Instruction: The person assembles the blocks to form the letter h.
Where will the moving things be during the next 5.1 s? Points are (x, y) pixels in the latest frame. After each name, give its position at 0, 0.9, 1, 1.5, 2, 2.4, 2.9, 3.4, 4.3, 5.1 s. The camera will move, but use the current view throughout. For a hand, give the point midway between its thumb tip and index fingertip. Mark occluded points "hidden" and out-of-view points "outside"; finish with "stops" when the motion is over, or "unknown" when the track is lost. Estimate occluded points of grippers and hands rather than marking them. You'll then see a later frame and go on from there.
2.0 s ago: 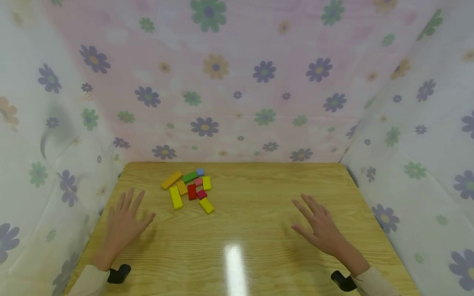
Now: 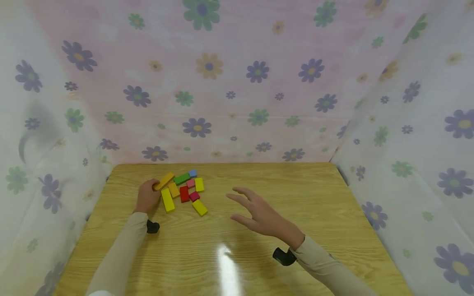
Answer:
long orange block: (164, 181) (149, 195) (148, 197) (143, 208) (143, 228) (144, 241) (144, 257) (146, 268) stops
left hand: (162, 186) (149, 202) (148, 205) (145, 216) (146, 236) (147, 251) (149, 268) (147, 278) (157, 263) (155, 268)
right hand: (233, 207) (214, 204) (211, 205) (196, 203) (185, 204) (177, 204) (169, 204) (167, 206) (162, 206) (167, 208)

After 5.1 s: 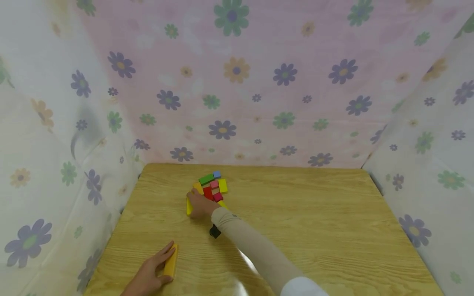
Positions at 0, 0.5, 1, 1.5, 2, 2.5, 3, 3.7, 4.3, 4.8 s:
long yellow block: (190, 205) (188, 206) (189, 204) (188, 206) (181, 216) (179, 224) stops
left hand: (179, 264) (178, 263) (177, 261) (179, 261) (179, 260) (178, 262) (179, 261) (179, 261) (180, 248) (181, 246)
right hand: (192, 207) (190, 208) (190, 206) (189, 208) (181, 218) (179, 225) (178, 228) (179, 230) (181, 225) (197, 216)

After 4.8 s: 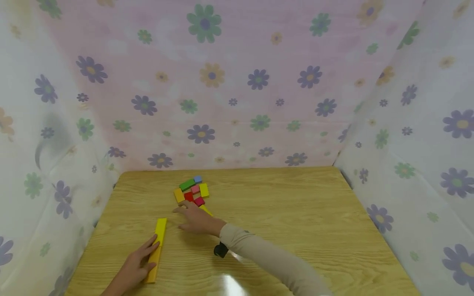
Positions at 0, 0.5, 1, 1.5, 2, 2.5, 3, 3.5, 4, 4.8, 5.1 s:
short yellow block: (207, 210) (206, 212) (204, 214) (206, 216) (205, 218) (197, 216) (188, 213) (180, 212) (174, 213) (164, 212) (162, 212)
right hand: (178, 221) (194, 218) (205, 218) (209, 219) (207, 221) (198, 218) (191, 215) (182, 215) (176, 215) (167, 214) (165, 214)

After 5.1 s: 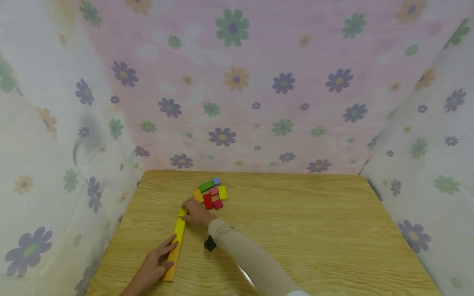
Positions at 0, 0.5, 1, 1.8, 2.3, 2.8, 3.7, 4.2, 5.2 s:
short orange block: (199, 196) (199, 196) (199, 196) (197, 198) (199, 199) (199, 199) (194, 192) (188, 193) (184, 198)
right hand: (185, 214) (185, 216) (187, 213) (198, 199) (201, 200) (200, 200) (196, 193) (189, 194) (186, 198)

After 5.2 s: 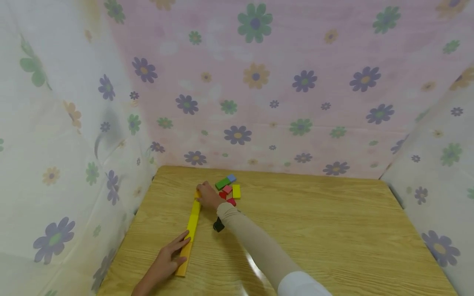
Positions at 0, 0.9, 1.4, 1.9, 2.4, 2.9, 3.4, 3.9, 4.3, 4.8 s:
red rectangular block: (223, 196) (223, 196) (223, 196) (223, 196) (223, 196) (225, 202) (226, 202) (228, 209) (229, 217) (230, 230)
right hand: (200, 195) (205, 195) (212, 189) (218, 191) (222, 199) (223, 203) (223, 202) (224, 209) (224, 218) (225, 231)

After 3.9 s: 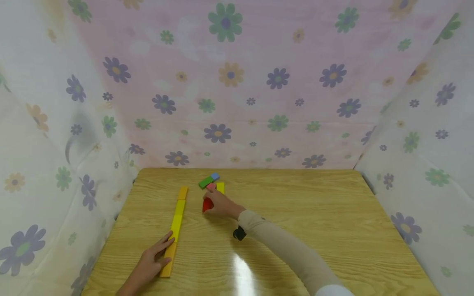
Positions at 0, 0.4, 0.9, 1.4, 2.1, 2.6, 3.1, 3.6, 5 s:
red rectangular block: (207, 205) (208, 213) (209, 225) (206, 243) (204, 259) (206, 264) stops
right hand: (207, 207) (208, 216) (209, 229) (205, 247) (203, 264) (205, 269) (204, 271) (204, 269) (203, 229)

